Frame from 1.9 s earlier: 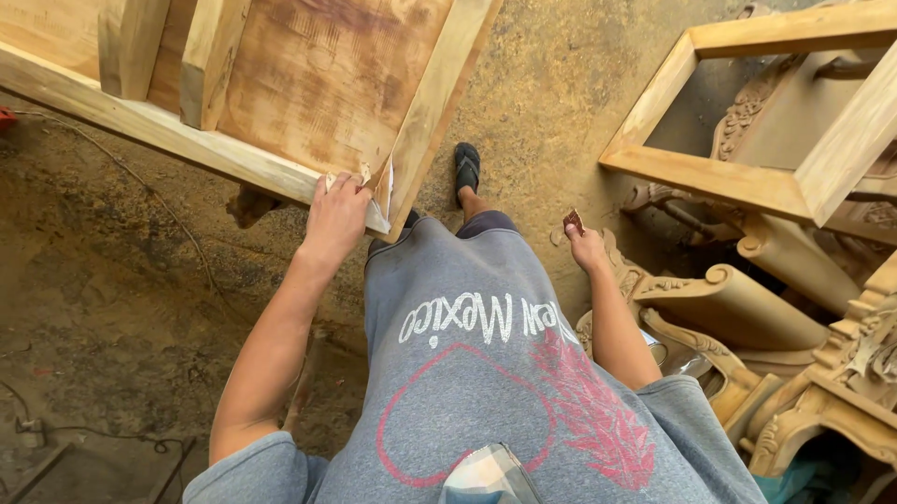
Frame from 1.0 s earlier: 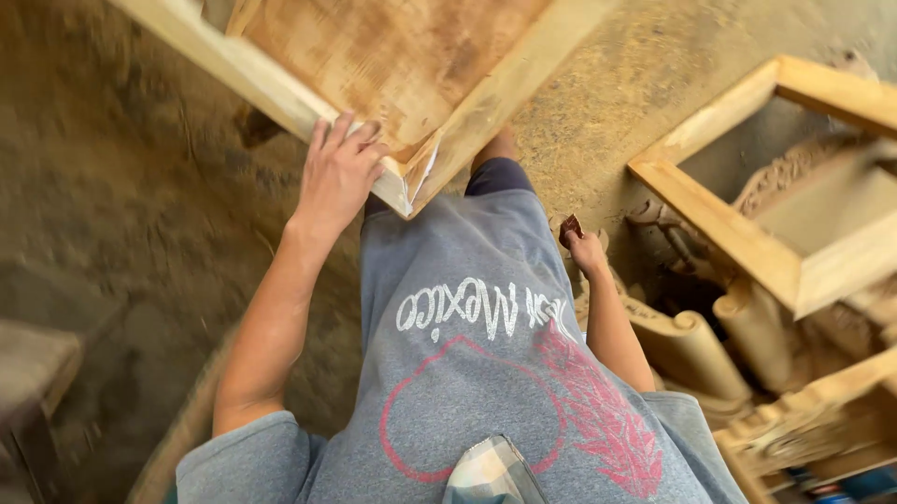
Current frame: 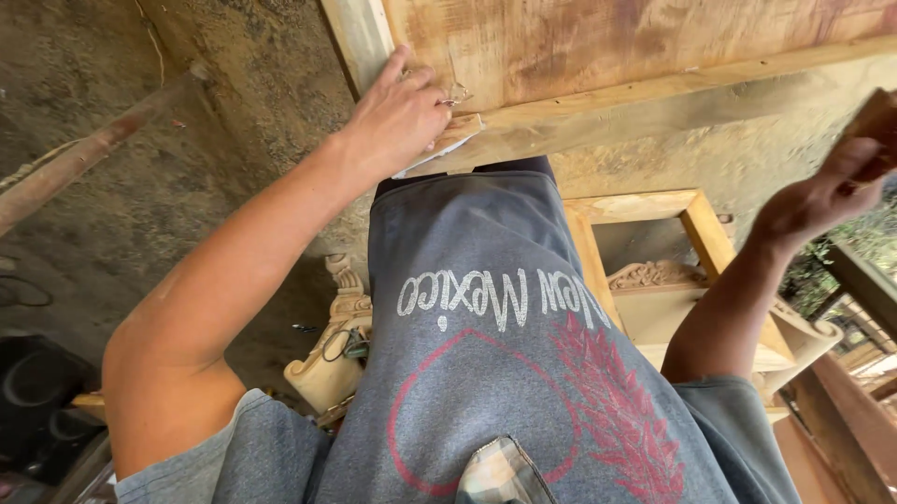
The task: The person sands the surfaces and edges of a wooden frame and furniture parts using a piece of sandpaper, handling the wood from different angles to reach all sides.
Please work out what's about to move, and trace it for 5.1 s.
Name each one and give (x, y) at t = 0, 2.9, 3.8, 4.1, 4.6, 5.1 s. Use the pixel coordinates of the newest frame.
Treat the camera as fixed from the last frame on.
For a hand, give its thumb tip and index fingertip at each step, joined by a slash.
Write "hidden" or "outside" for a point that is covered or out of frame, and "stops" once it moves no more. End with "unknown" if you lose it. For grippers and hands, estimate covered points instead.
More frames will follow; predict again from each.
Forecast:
small worn sandpaper piece: (451, 98) hidden (629, 81) (641, 79) (615, 64) (599, 54)
folded reddish-brown sandpaper piece: (872, 129) (728, 95) (749, 112) (755, 118) (744, 99) (547, 195)
right hand: (857, 143)/(876, 105) (653, 121)/(693, 92) unknown

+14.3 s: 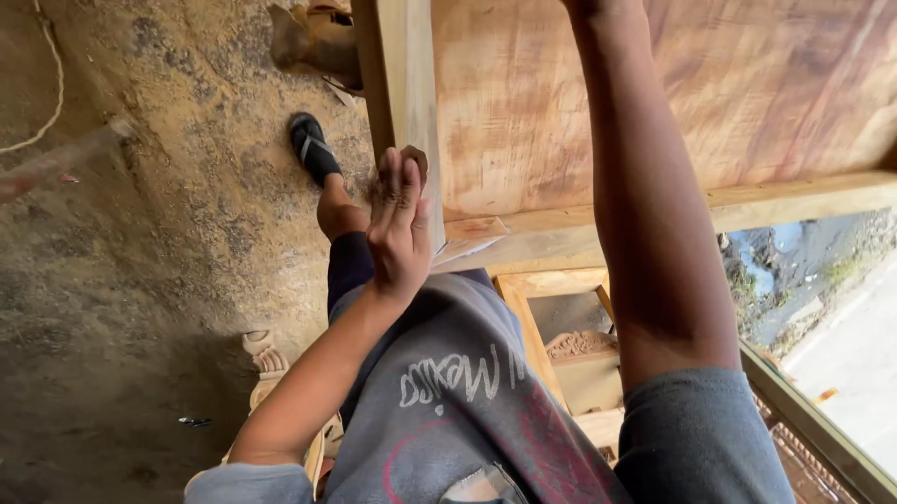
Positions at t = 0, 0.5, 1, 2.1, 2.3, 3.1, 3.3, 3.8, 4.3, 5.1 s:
small worn sandpaper piece: (411, 162) (425, 161) (335, 295) (246, 241) (246, 210) (517, 228) (507, 225) (512, 217) (606, 212) (702, 205)
folded reddish-brown sandpaper piece: hidden hidden hidden (550, 239) (443, 242) (470, 284) (540, 256) (555, 258) (522, 298) (665, 228)
left hand: (419, 178)/(410, 140) (430, 193)/(416, 159) (338, 310)/(338, 285) (246, 264)/(243, 228) (233, 233)/(233, 194) (503, 232)/(511, 217) (496, 224)/(503, 212) (496, 218)/(509, 207) (586, 226)/(610, 201) (687, 226)/(693, 194)

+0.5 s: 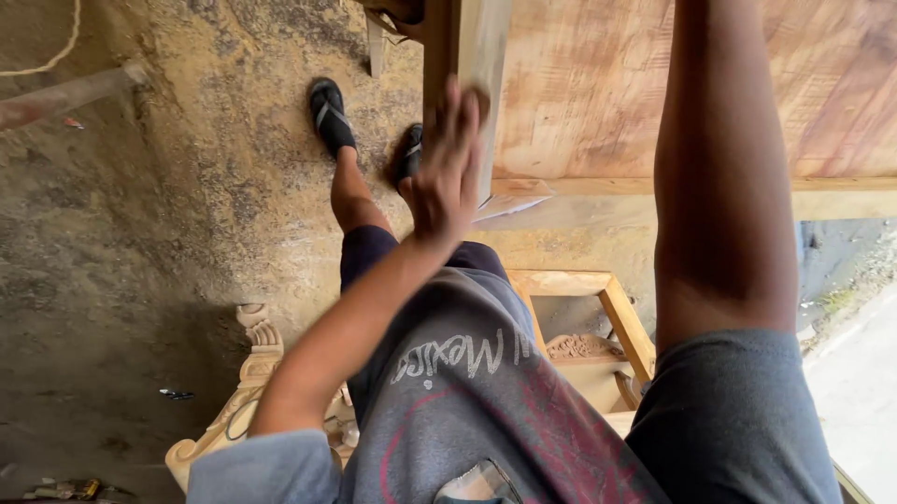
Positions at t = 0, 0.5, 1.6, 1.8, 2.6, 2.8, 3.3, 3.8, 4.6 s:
small worn sandpaper piece: (474, 102) (352, 258) (274, 178) (278, 141) (560, 187) (549, 184) (555, 176) (652, 179) (744, 183)
folded reddish-brown sandpaper piece: hidden hidden (587, 207) (476, 202) (503, 247) (573, 227) (586, 231) (552, 269) (698, 209)
left hand: (474, 141)/(466, 98) (354, 274)/(356, 248) (272, 203)/(270, 165) (263, 164)/(265, 123) (547, 190)/(555, 176) (540, 180)/(547, 170) (540, 174)/(553, 165) (630, 192)/(656, 168) (728, 203)/(735, 171)

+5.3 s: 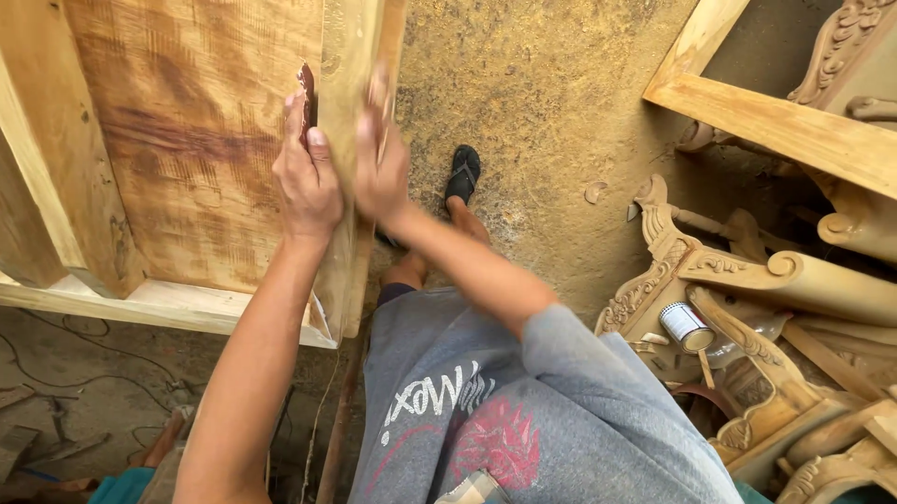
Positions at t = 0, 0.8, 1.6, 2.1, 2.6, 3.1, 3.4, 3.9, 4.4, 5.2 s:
small worn sandpaper piece: (307, 95) (314, 86) (385, 275) (418, 364) (313, 419) (405, 371) (476, 307) (343, 40) outside (364, 44)
folded reddish-brown sandpaper piece: (380, 101) (383, 136) (478, 242) (564, 354) (547, 337) (594, 286) (655, 300) (690, 204) (811, 57) outside
right hand: (363, 126)/(369, 96) (373, 142)/(379, 95) (476, 268)/(470, 247) (554, 347)/(546, 357) (540, 338)/(541, 336) (590, 286)/(588, 281) (653, 290)/(639, 297) (692, 199)/(675, 215) (816, 39)/(794, 50) outside

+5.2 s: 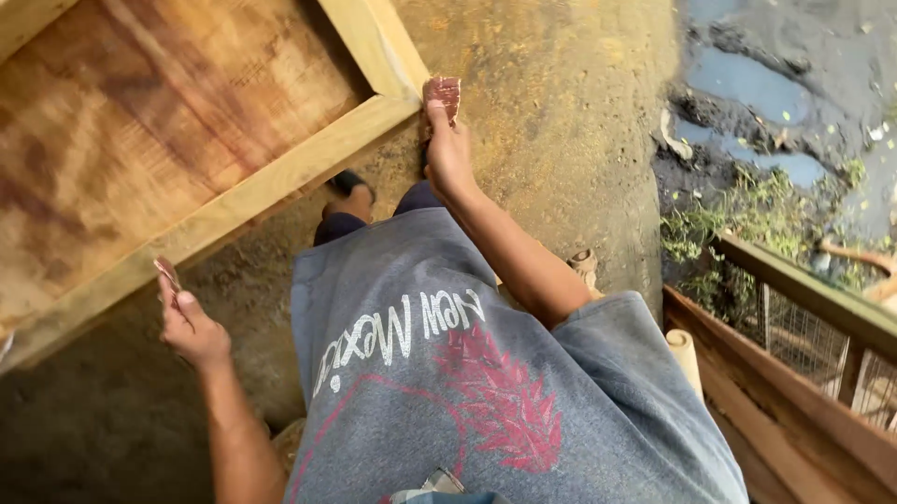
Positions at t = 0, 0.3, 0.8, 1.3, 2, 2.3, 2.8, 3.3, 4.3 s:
small worn sandpaper piece: (167, 273) (307, 349) (279, 299) (278, 293) (205, 347) (183, 325) (262, 322) (312, 325) (142, 114)
folded reddish-brown sandpaper piece: (443, 99) (453, 98) (454, 86) (458, 115) (412, 118) (435, 167) (388, 101) (364, 56) outside
left hand: (187, 295)/(166, 274) (302, 339)/(306, 341) (283, 314)/(279, 307) (282, 307)/(273, 295) (204, 343)/(203, 335) (187, 331)/(186, 320) (261, 327)/(260, 321) (318, 332)/(312, 325) (153, 139)/(129, 118)
right hand: (442, 104)/(432, 116) (452, 94)/(439, 108) (457, 96)/(447, 94) (465, 105)/(454, 97) (391, 134)/(408, 105) (415, 179)/(424, 162) (406, 121)/(372, 89) outside outside

